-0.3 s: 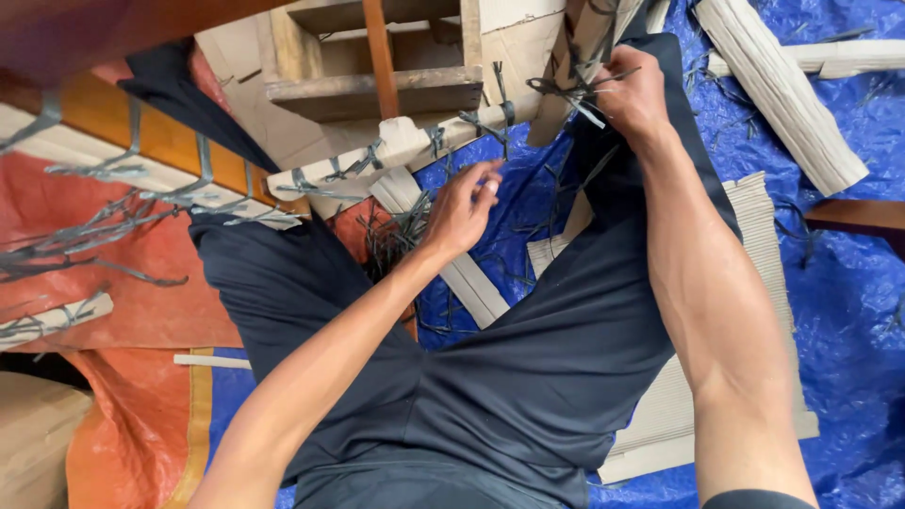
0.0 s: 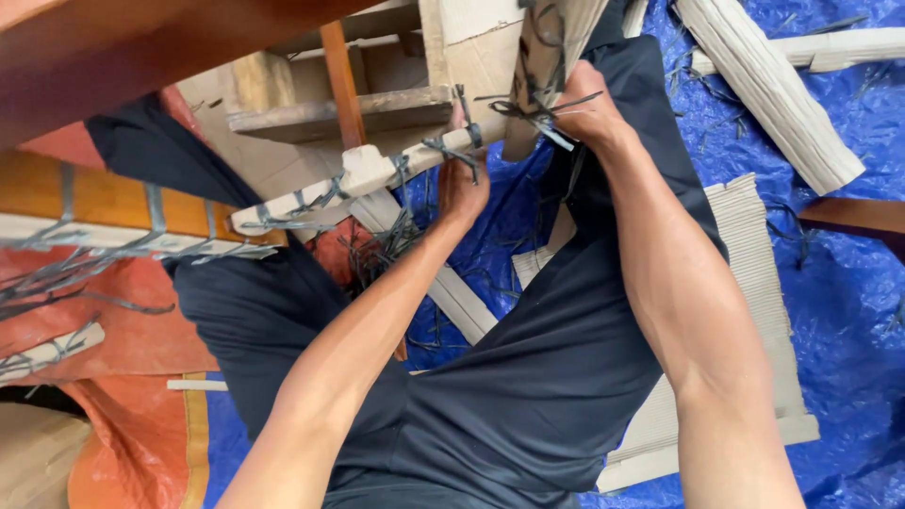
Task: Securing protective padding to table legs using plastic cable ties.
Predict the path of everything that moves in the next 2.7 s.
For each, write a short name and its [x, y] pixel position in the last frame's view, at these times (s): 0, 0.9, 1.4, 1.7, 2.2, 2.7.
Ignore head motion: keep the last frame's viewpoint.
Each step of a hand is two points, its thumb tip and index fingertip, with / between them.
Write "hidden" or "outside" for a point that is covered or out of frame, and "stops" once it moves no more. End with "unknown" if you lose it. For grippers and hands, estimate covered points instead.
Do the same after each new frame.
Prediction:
dark grey plastic tie strip: [575, 170] [490, 161] [488, 162] [492, 167] [494, 161] [502, 161]
left hand: [481, 145]/[465, 109] [481, 170]/[484, 176] [473, 184]/[470, 188] [482, 191]/[477, 192] [503, 200]/[498, 199] [485, 162]/[502, 149]
right hand: [527, 92]/[532, 74] [555, 142]/[559, 129] [535, 175]/[530, 156] [524, 170]/[524, 160] [508, 176]/[500, 156] [505, 175]/[502, 168]

